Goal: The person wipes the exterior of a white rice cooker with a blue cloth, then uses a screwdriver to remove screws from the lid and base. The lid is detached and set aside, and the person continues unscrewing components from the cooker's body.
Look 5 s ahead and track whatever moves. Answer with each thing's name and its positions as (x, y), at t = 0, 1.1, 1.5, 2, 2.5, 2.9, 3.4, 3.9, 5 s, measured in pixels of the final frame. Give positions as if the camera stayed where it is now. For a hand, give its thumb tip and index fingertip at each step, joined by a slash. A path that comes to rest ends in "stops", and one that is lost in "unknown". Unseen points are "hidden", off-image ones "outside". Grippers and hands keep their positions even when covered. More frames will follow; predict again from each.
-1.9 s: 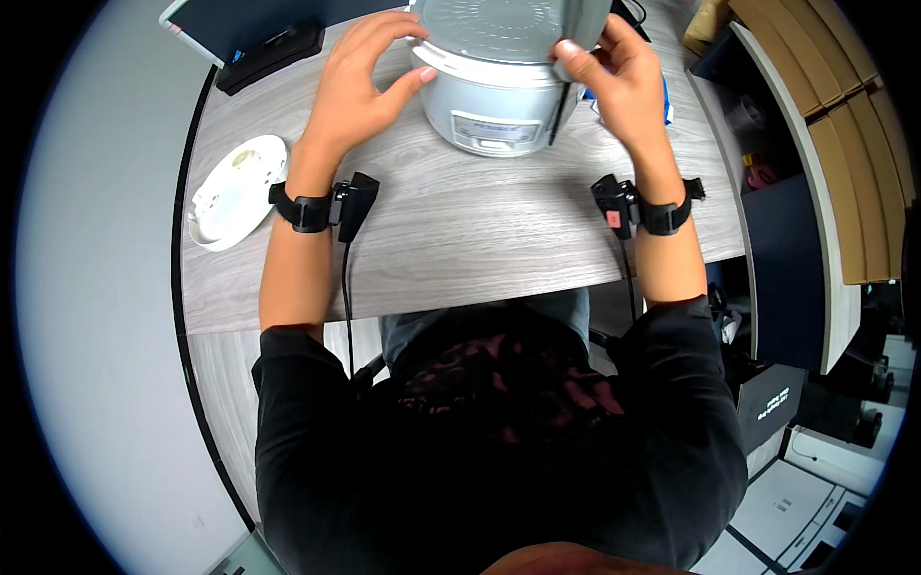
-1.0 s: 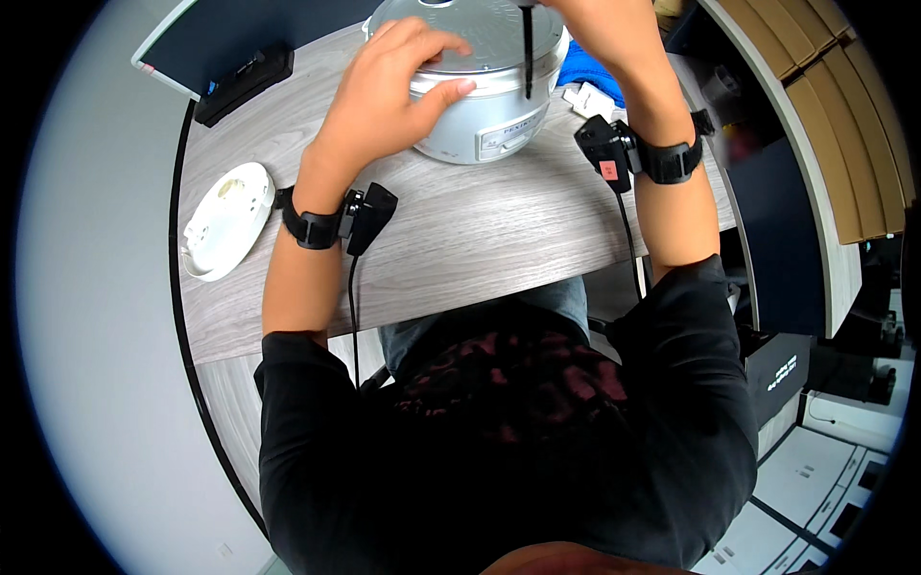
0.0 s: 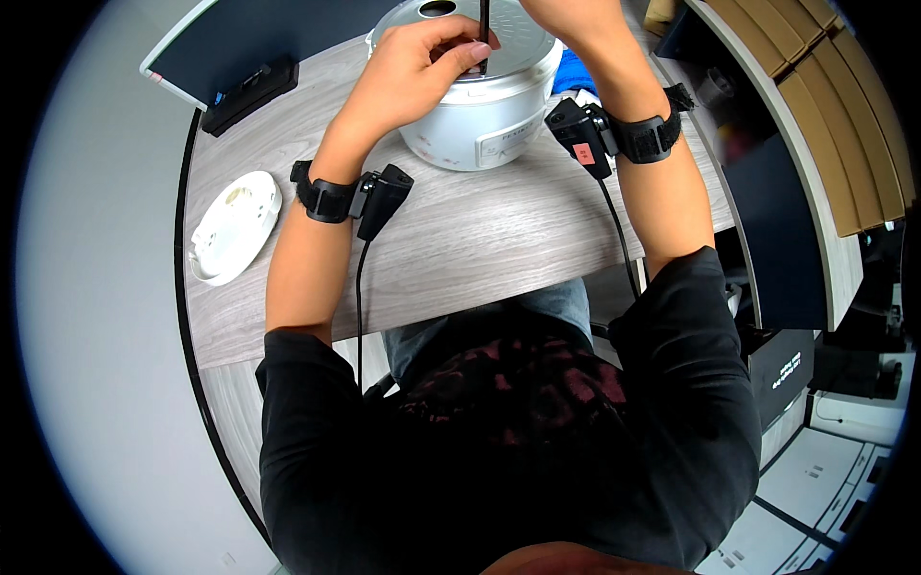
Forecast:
left hand: (482, 51)/(488, 45) (487, 53)/(475, 51) (481, 48)/(489, 41) (480, 48)/(479, 45) (482, 50)/(479, 43) (485, 52)/(490, 47) (486, 54)/(490, 47) (487, 64)/(490, 46) (487, 75)/(492, 48)

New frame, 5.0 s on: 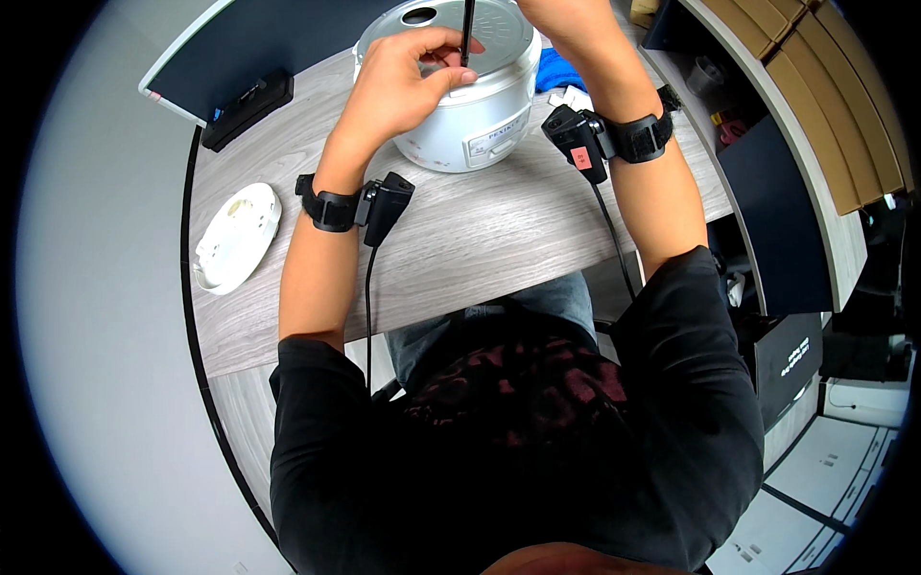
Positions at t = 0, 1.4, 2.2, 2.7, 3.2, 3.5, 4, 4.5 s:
gray-handled screwdriver: (468, 14) (703, 160) (691, 160) (667, 139) (483, 60) (495, 65) (567, 49) (502, 36)
small metal screw: (463, 68) (612, 165) (602, 167) hidden hidden hidden hidden hidden
left hand: (474, 75)/(478, 48) (624, 159)/(622, 153) (609, 159)/(607, 155) (593, 155)/(605, 151) (413, 88)/(408, 64) (397, 101)/(386, 62) (416, 112)/(411, 72) (472, 119)/(454, 88)
right hand: outside (705, 153)/(719, 143) (685, 155)/(700, 141) (668, 129)/(674, 117) (460, 87)/(465, 55) (472, 77)/(474, 53) (546, 45)/(538, 25) outside

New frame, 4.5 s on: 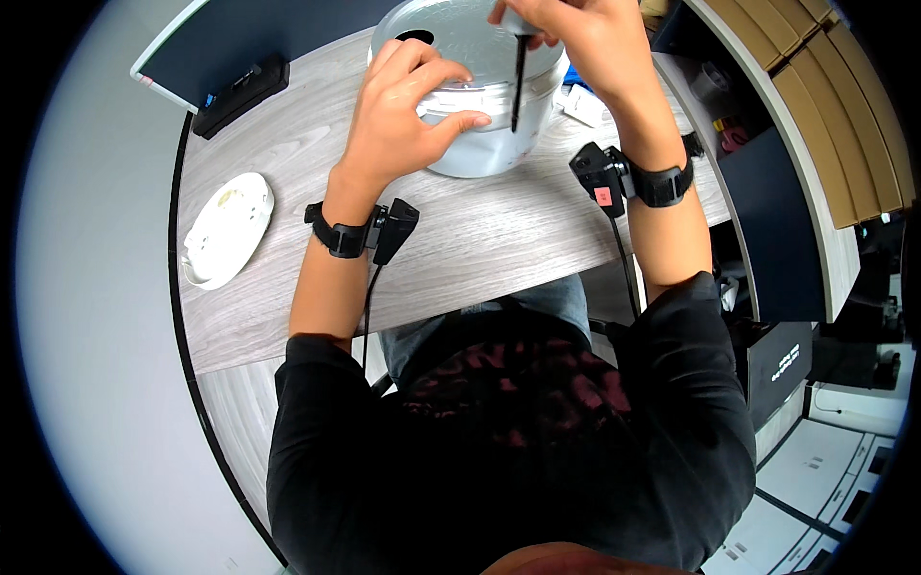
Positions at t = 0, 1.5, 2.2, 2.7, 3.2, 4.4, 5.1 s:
gray-handled screwdriver: (521, 32) (467, 5) (457, 9) (472, 6) (474, 1) outside outside
left hand: (481, 115)/(463, 81) (465, 59)/(483, 51) (468, 52)/(473, 43) (473, 49)/(478, 40) (483, 54)/(480, 38) (473, 66)/(478, 60) (463, 86)/(478, 57)

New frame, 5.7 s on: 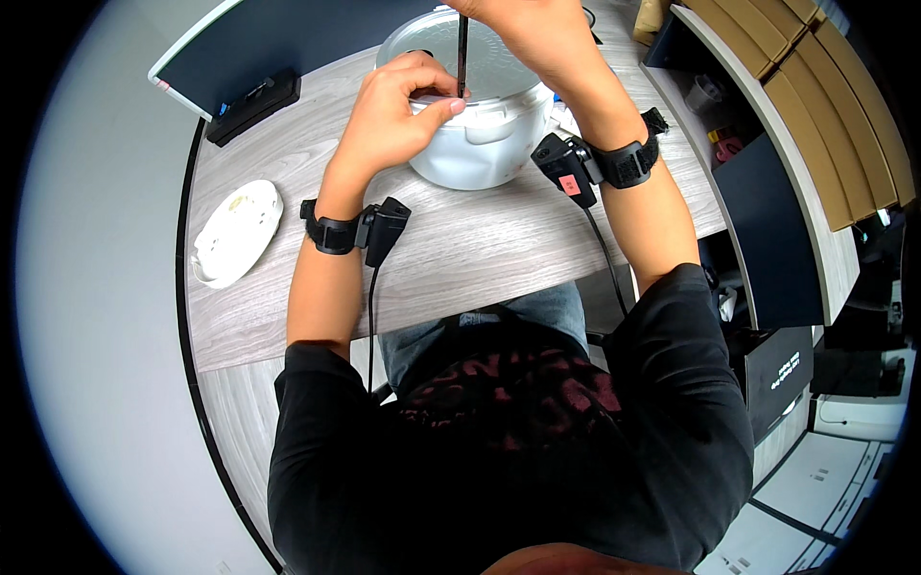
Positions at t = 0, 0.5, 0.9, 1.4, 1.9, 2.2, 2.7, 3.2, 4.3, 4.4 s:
gray-handled screwdriver: (463, 23) (471, 21) (567, 61) (680, 145) (683, 163) (678, 162) (659, 128) (501, 84) (553, 45) (548, 42)
small metal screw: (460, 98) (458, 89) (536, 110) (615, 176) hidden hidden hidden hidden hidden hidden
left hand: (457, 106)/(457, 94) (459, 97)/(454, 88) (529, 114)/(523, 111) (605, 177)/(604, 169) (614, 189)/(614, 184) (610, 186)/(610, 182) (599, 193)/(608, 180) (458, 132)/(460, 121) (488, 121)/(481, 86) (493, 121)/(487, 86)
right hand: outside outside outside (695, 129)/(703, 117) (694, 151)/(701, 142) (688, 149)/(694, 137) (672, 106)/(672, 100) (488, 126)/(495, 93) (531, 27)/(537, 34) (529, 19)/(537, 29)

